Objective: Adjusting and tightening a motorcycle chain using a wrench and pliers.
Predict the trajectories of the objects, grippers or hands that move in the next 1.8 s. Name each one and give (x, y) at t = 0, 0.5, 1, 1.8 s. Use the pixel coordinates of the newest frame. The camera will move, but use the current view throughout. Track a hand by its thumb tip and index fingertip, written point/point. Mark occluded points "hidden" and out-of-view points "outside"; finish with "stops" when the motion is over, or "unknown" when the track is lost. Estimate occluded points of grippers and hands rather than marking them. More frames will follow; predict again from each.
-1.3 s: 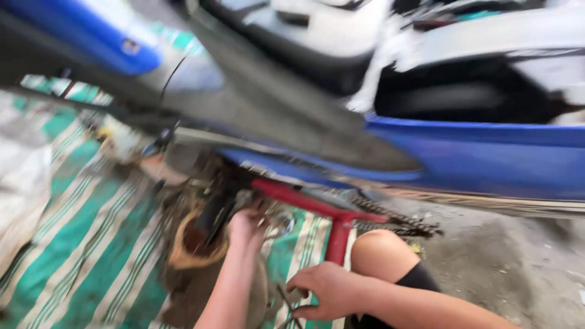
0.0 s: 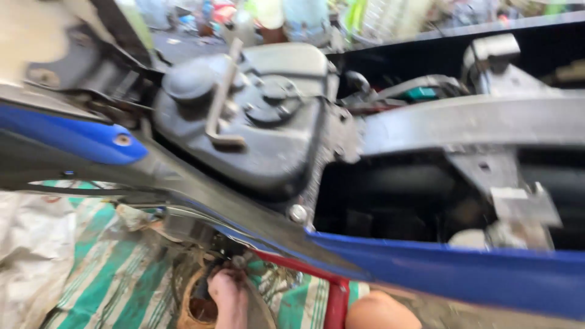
left hand: (233, 272)/(220, 264) (221, 321)/(214, 315) outside outside

